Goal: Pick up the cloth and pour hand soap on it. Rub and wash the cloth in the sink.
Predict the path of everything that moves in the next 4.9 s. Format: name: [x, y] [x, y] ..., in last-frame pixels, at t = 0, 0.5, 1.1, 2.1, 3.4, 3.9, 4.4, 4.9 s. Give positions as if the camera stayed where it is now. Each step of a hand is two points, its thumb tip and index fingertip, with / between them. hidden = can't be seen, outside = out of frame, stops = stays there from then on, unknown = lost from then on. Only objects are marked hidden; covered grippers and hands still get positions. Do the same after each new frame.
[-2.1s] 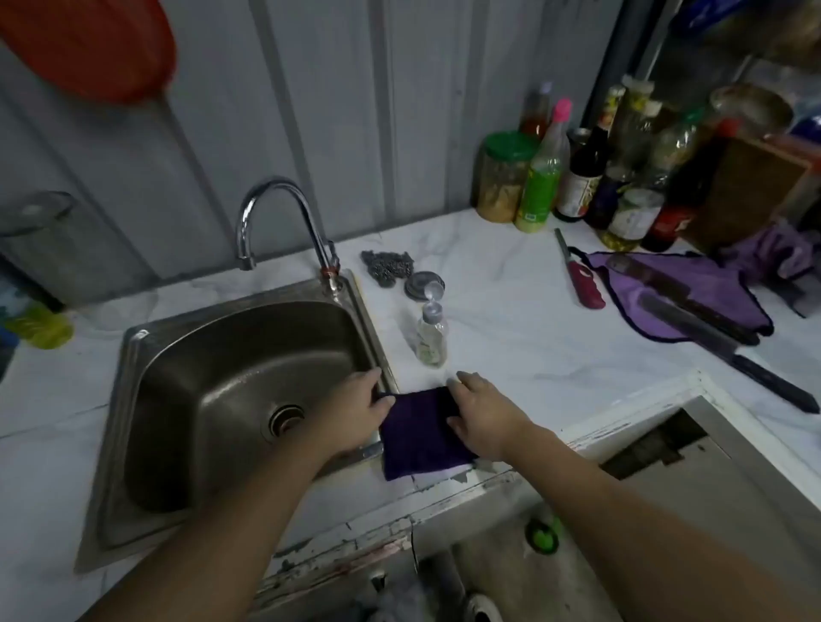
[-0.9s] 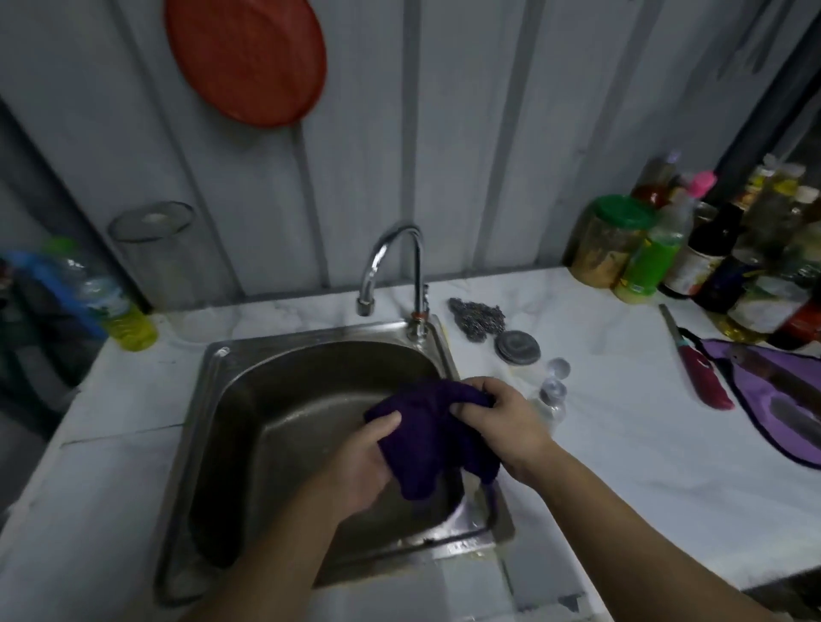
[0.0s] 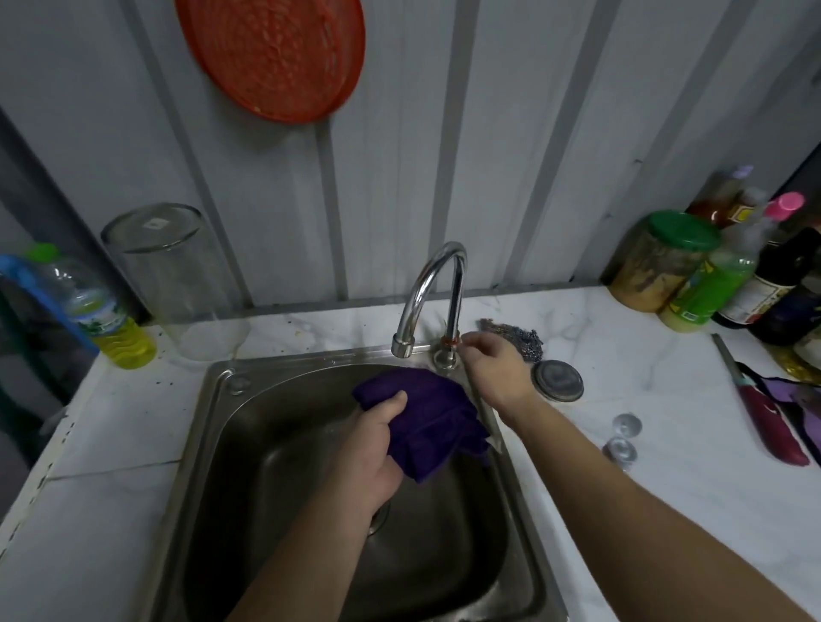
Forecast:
dark purple cloth: [426, 421] [436, 425] [458, 437] [457, 437] [456, 449] [436, 470] [418, 488] [382, 463]
small clear hand soap bottle: [617, 455] [617, 455] [547, 383] [499, 362] [593, 485] stops
left hand: [415, 399]/[412, 384] [426, 401]/[423, 392] [444, 408]/[445, 404] [437, 409]/[445, 404] [447, 423]/[444, 413] [402, 418]/[434, 432] [398, 433]/[427, 447] [365, 420]/[371, 442]
right hand: [463, 347]/[454, 347] [570, 504]/[612, 520] [586, 391]/[567, 356] [536, 328]/[509, 315] [588, 514]/[605, 502] [449, 423]/[448, 417] [412, 383]/[414, 428] [382, 409]/[380, 450]

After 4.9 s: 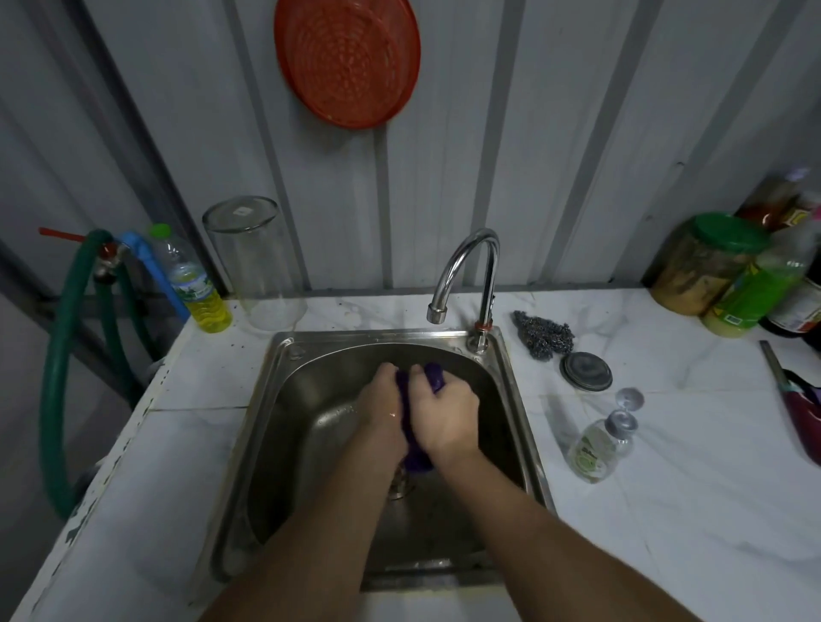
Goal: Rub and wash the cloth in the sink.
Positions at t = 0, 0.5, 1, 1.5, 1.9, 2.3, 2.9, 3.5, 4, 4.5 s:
dark purple cloth: [413, 413] [404, 392] [406, 388] [418, 406] [425, 410] [428, 431] [413, 398] [416, 414] [427, 420] [420, 419]
left hand: [400, 379]/[404, 394] [395, 375]/[393, 392] [397, 373]/[403, 394] [411, 384]/[422, 396] [394, 359]/[411, 369] [423, 381]/[445, 396] [402, 385]/[394, 396] [401, 355]/[409, 371] [422, 384]/[429, 393] [416, 377]/[417, 386]
right hand: [415, 366]/[412, 401] [396, 384]/[392, 407] [402, 374]/[400, 401] [416, 372]/[419, 405] [456, 366]/[445, 393] [425, 351]/[429, 390] [407, 389]/[407, 423] [419, 389]/[417, 393] [435, 360]/[433, 385] [431, 373]/[430, 400]

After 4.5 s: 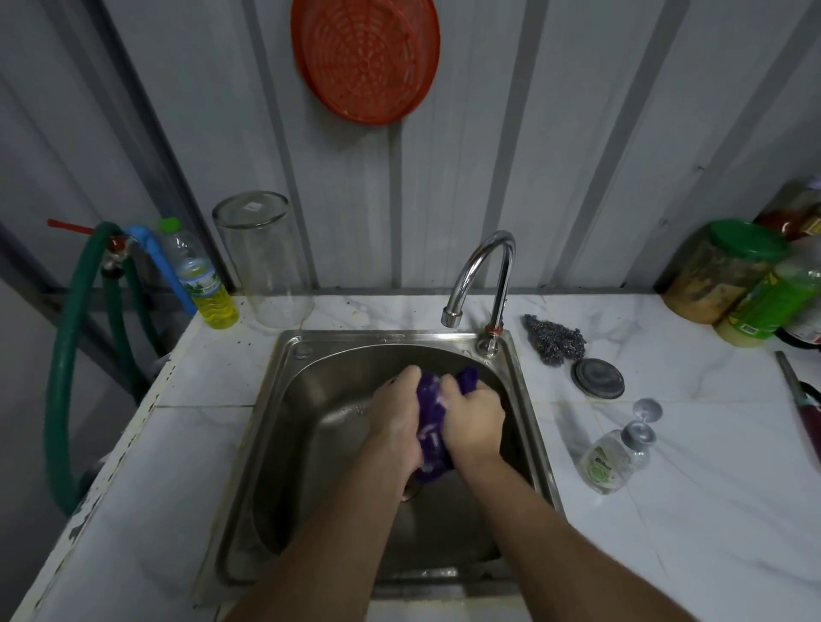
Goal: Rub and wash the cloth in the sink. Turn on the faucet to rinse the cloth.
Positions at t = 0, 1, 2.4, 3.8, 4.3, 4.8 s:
dark purple cloth: [432, 423] [412, 404] [451, 415] [448, 375] [456, 369] [460, 365]
left hand: [429, 380]/[430, 390] [409, 379]/[413, 396] [438, 400]/[443, 401] [438, 359]/[429, 339] [445, 351]/[435, 333] [452, 343]/[435, 329]
right hand: [443, 376]/[442, 404] [406, 400]/[403, 420] [468, 350]/[467, 366] [507, 298]/[500, 305] [511, 298]/[503, 306] [519, 316]/[520, 314]

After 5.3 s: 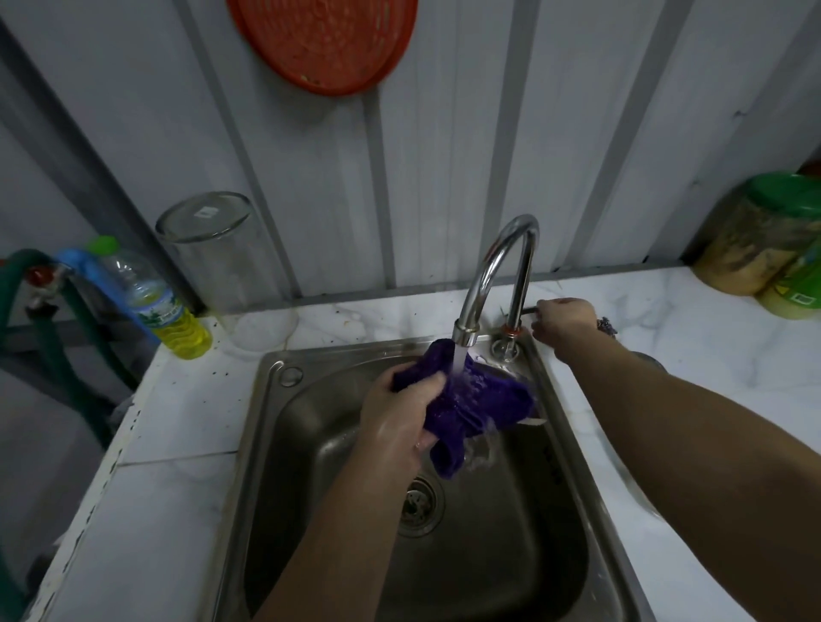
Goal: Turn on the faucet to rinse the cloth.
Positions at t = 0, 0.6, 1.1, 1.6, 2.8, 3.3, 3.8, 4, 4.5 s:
dark purple cloth: [466, 400] [448, 444] [454, 479] [442, 453] [445, 425] [456, 450] [453, 417] [466, 435] [455, 426]
left hand: [447, 384]/[432, 369] [417, 390]/[435, 404] [425, 416]/[463, 427] [426, 384]/[445, 401] [403, 373]/[422, 398] [444, 390]/[460, 400] [412, 366]/[437, 389] [450, 377]/[467, 389] [426, 372]/[437, 379]
right hand: [541, 308]/[540, 313] [466, 401]/[453, 397] [450, 397]/[439, 418] [443, 393]/[438, 408] [446, 379]/[445, 384] [436, 370]/[443, 389] [436, 414]/[433, 411] [460, 365]/[456, 387] [453, 413]/[449, 399]

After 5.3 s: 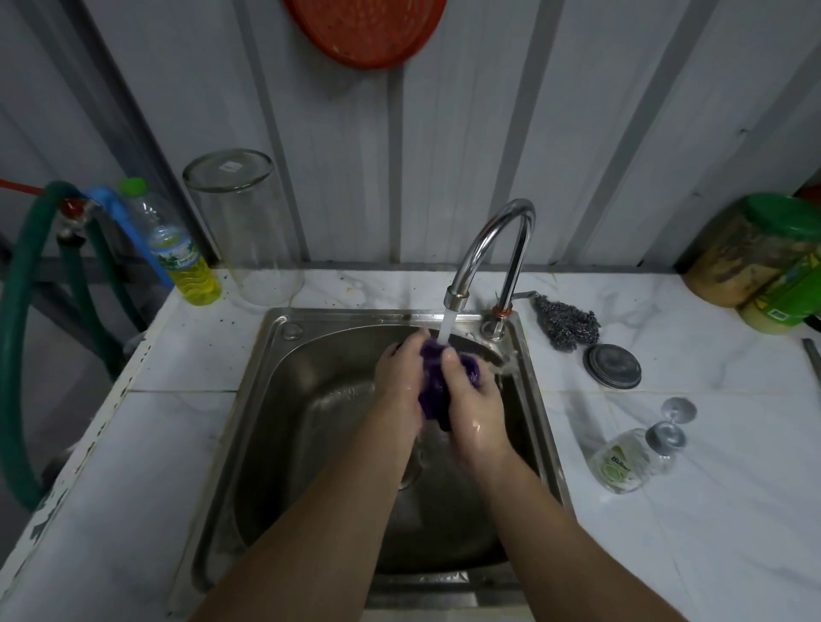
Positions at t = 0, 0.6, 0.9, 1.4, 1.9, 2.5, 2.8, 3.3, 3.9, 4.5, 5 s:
dark purple cloth: [439, 382] [449, 383] [442, 384] [449, 370] [444, 380] [443, 402] [439, 374] [449, 384] [453, 380] [456, 355] [435, 363]
left hand: [432, 335]/[447, 345] [427, 347]/[441, 372] [419, 336]/[454, 349] [411, 340]/[444, 358] [415, 324]/[419, 343] [433, 348]/[452, 357] [424, 321]/[447, 333] [447, 327]/[468, 365] [473, 368]/[487, 382] [460, 387]/[442, 382] [403, 325]/[420, 341]
right hand: [444, 355]/[436, 351] [443, 355]/[431, 365] [428, 349]/[433, 355] [455, 344]/[442, 350] [467, 324]/[471, 348] [445, 324]/[441, 347] [445, 339]/[420, 363] [433, 339]/[434, 339] [472, 324]/[426, 348] [450, 327]/[454, 329] [443, 355]/[434, 346]

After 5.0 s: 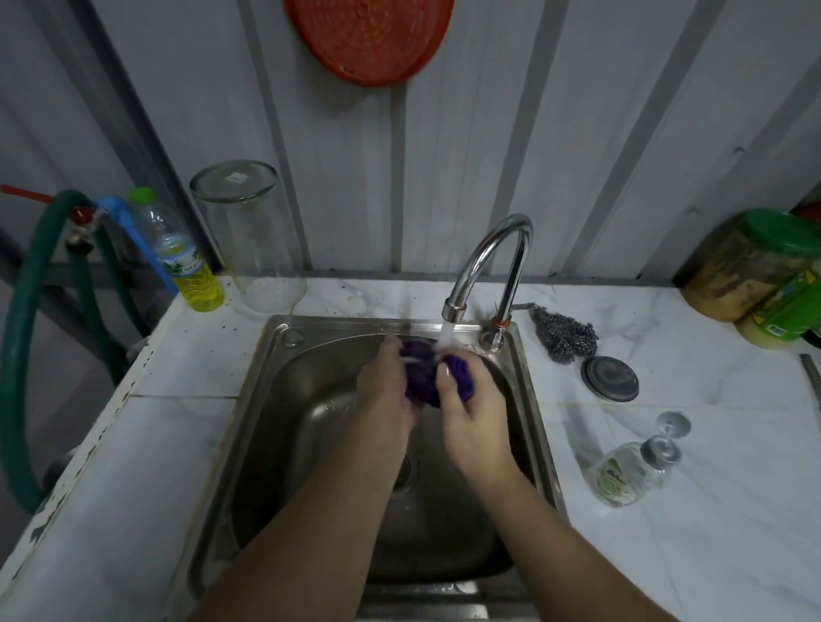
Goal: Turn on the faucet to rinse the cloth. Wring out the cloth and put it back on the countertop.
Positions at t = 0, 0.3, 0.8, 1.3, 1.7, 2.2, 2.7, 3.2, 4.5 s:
dark purple cloth: [432, 373] [443, 365] [427, 384] [460, 362] [450, 390] [451, 373] [437, 364] [447, 358] [446, 362]
left hand: [401, 336]/[418, 351] [425, 350]/[444, 358] [414, 342]/[433, 352] [439, 360]/[457, 353] [449, 377]/[461, 382] [464, 409]/[464, 396] [443, 394]/[430, 369] [452, 380]/[438, 353] [445, 421]/[433, 420]
right hand: [440, 366]/[431, 357] [423, 351]/[423, 361] [429, 394]/[423, 360] [463, 324]/[450, 352] [441, 332]/[435, 345] [463, 331]/[450, 340] [549, 312]/[542, 311] [533, 256]/[499, 282] [429, 360]/[433, 362]

